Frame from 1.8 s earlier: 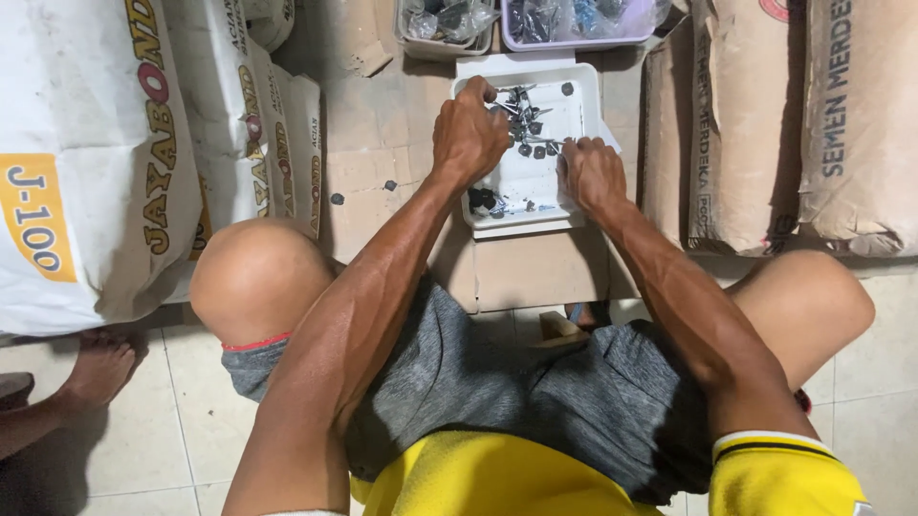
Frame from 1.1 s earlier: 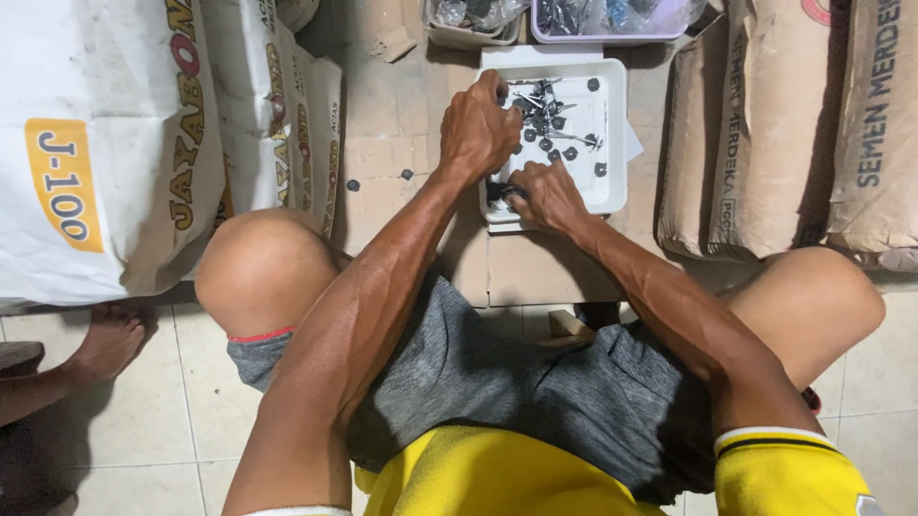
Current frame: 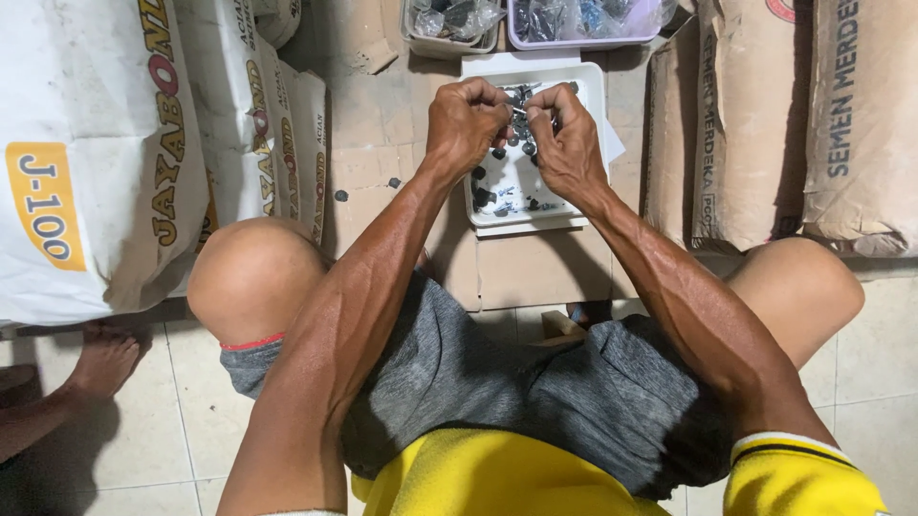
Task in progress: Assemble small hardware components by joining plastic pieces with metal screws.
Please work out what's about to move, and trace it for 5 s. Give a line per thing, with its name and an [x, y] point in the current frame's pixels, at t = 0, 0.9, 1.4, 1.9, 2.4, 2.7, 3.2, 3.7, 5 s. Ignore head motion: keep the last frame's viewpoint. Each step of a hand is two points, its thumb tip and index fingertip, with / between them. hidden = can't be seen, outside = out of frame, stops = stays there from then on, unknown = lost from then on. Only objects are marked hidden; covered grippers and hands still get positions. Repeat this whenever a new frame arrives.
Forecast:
bunch of metal screws: [508, 107] [507, 120] [497, 111] [494, 113] [496, 116] [487, 111] [496, 116] [503, 122] [489, 113]
screw with black cap: [524, 110] [517, 128] [555, 141] hidden hidden hidden hidden hidden hidden
screw with black cap: hidden hidden hidden hidden hidden [503, 164] [506, 108] [483, 127] [498, 132]
left hand: [512, 106]/[509, 107] [504, 129]/[519, 128] [501, 125]/[505, 109] [493, 120]/[498, 111] [497, 127]/[501, 118] [485, 131]/[494, 123] [492, 115]/[500, 115] [509, 121]/[504, 125] [488, 135]/[492, 115]
right hand: [536, 109]/[530, 112] [509, 145]/[511, 120] [560, 147]/[555, 136] [532, 158]/[525, 164] [494, 218]/[502, 205] [497, 171]/[496, 176] [523, 113]/[522, 119] [515, 106]/[531, 82] [519, 134]/[520, 117]

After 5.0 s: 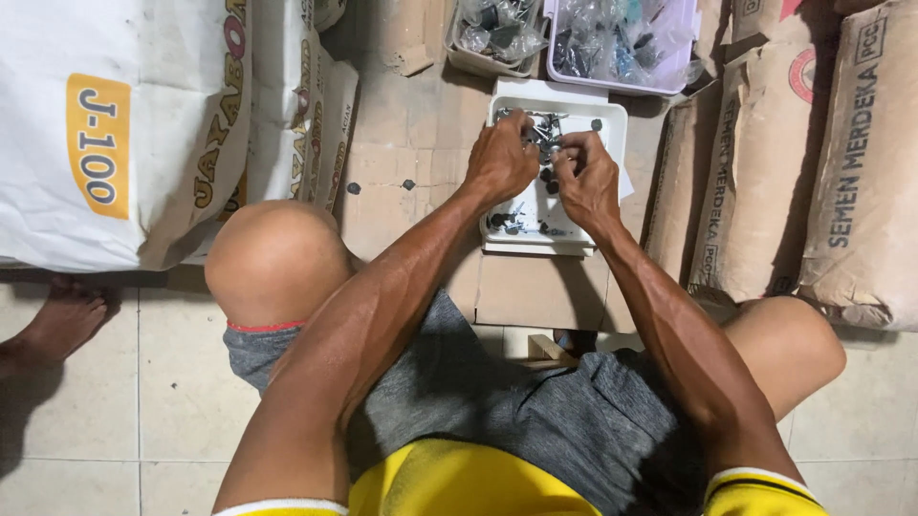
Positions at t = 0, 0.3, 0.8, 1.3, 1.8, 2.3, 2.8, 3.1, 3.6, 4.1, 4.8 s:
screw with black cap: [561, 152] [581, 170] [582, 176] [583, 181] hidden hidden hidden hidden hidden hidden hidden
screw with black cap: hidden hidden hidden hidden hidden hidden hidden hidden [587, 165] [580, 142] [558, 149]
left hand: [531, 153]/[536, 135] [533, 144]/[533, 118] [538, 155]/[539, 145] [538, 156]/[538, 147] [536, 155]/[540, 144] [544, 155]/[547, 140] [555, 158]/[560, 146] [543, 157]/[551, 150] [549, 147]/[556, 146] [544, 152]/[550, 153] [545, 142]/[554, 145]
right hand: [558, 158]/[562, 142] [579, 174]/[573, 169] [556, 192]/[562, 191] [526, 215]/[525, 211] [560, 192]/[561, 185] [527, 214]/[530, 211] [521, 202]/[522, 204] [537, 190]/[540, 187] [576, 169]/[585, 170] [576, 144]/[599, 126] [560, 154]/[564, 135]

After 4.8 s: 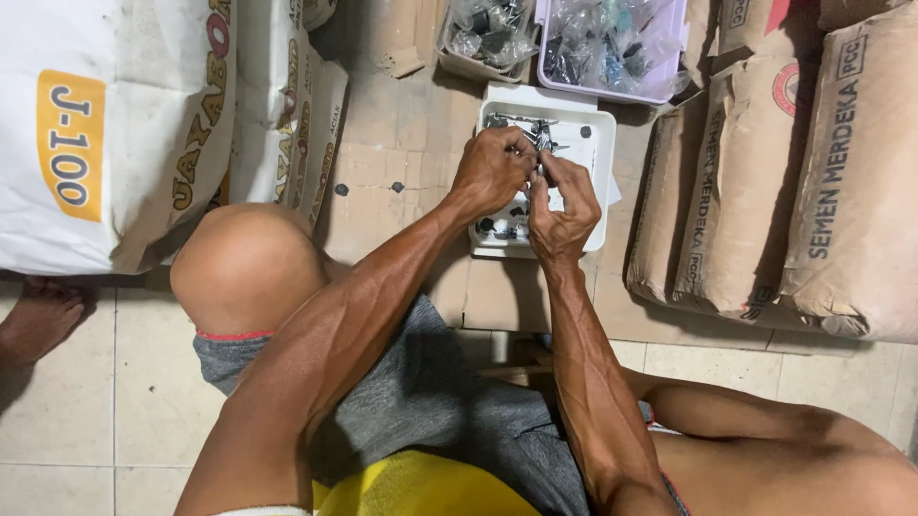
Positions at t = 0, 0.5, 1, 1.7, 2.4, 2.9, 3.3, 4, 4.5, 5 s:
screw with black cap: [538, 166] [578, 168] hidden hidden hidden hidden hidden hidden hidden hidden
left hand: [526, 157]/[535, 161] [520, 151]/[528, 139] [521, 154]/[527, 138] [514, 160]/[517, 164] [518, 170]/[515, 149] [514, 158]/[510, 125] [519, 155]/[510, 116] [527, 146]/[513, 105] [528, 140]/[512, 93] [519, 134]/[508, 98]
right hand: [540, 172]/[544, 152] [568, 168]/[581, 147] [533, 190]/[536, 185] [523, 160]/[522, 164] [543, 189]/[543, 176] [547, 190]/[554, 190] [560, 187]/[550, 181] [551, 188]/[554, 199] [529, 174]/[544, 148] [550, 174]/[548, 177]

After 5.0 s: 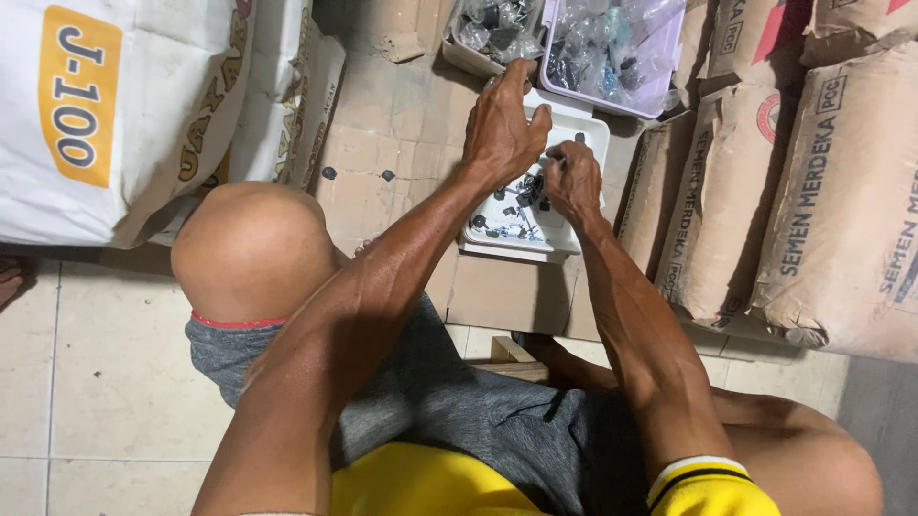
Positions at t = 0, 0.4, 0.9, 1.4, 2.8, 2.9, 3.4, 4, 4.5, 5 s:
screw with black cap: hidden hidden [543, 155] [548, 131] [555, 161] [555, 163] [563, 156] [567, 182] hidden hidden
left hand: [544, 108]/[536, 70] [544, 96]/[538, 56] [540, 104]/[538, 86] [532, 127]/[539, 131] [532, 165]/[536, 173] [536, 172]/[537, 173] [557, 169]/[555, 160] [540, 150]/[543, 132] [533, 149]/[536, 138] [544, 160]/[543, 158]
right hand: [556, 158]/[553, 161] [516, 139]/[529, 154] [542, 154]/[543, 157] [548, 124]/[554, 136] [559, 156]/[563, 153] [555, 166]/[559, 159] [562, 152]/[566, 160] [569, 176]/[573, 170] [553, 197]/[560, 193] [579, 181]/[580, 176]

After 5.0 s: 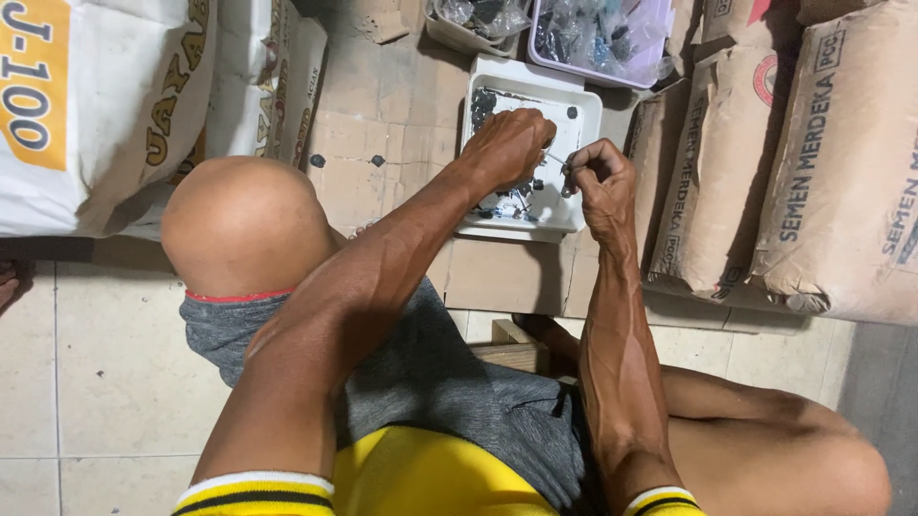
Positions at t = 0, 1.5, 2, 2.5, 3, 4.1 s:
left hand: [538, 152]/[536, 149] [536, 108]/[548, 89] [534, 119]/[535, 95] [532, 119]/[532, 102] [535, 107]/[541, 90] [596, 114]/[602, 106]
right hand: [575, 171]/[576, 166] [530, 172]/[525, 166] [507, 184]/[510, 170] [533, 174]/[531, 161] [544, 173]/[539, 179] [528, 199]/[537, 214]

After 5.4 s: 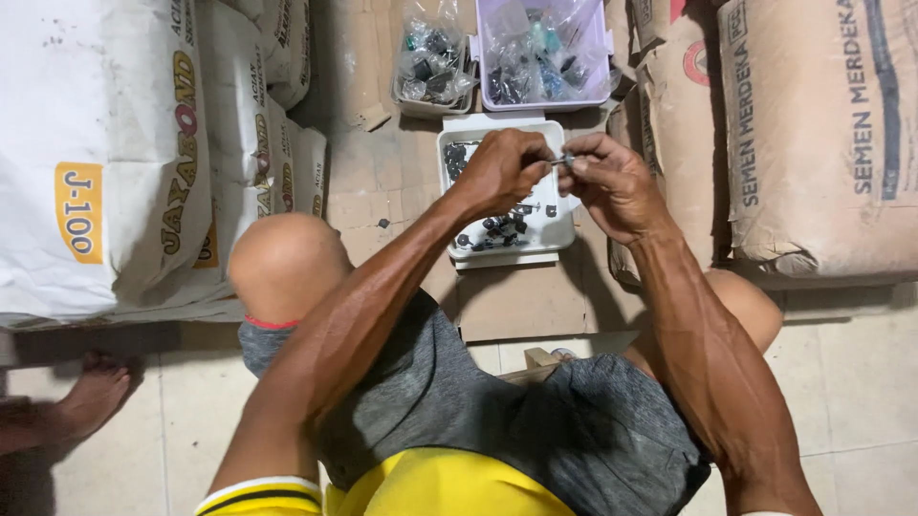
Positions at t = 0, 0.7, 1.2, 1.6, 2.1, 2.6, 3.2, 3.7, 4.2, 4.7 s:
bunch of metal screws: [546, 161] hidden hidden hidden [487, 175] [479, 171] [482, 166] [493, 178] stops
screw with black cap: [564, 159] [515, 176] [522, 168] [522, 167] [535, 196] hidden hidden hidden hidden hidden
screw with black cap: hidden hidden hidden hidden hidden [540, 181] [504, 178] [503, 183] [524, 216] hidden
left hand: [542, 168]/[546, 172] [489, 187]/[496, 194] [501, 166]/[507, 166] [516, 173]/[527, 154] [491, 183]/[496, 171] [484, 171]/[489, 167] [483, 165]/[486, 160] [494, 183]/[502, 173] stops
right hand: [572, 166]/[568, 148] [518, 187]/[518, 174] [528, 167]/[529, 159] [521, 166]/[525, 159] [537, 196]/[529, 193] [532, 180]/[530, 177] [513, 173]/[506, 169] [507, 186]/[511, 181] [529, 224]/[525, 220] [540, 214]/[536, 213]

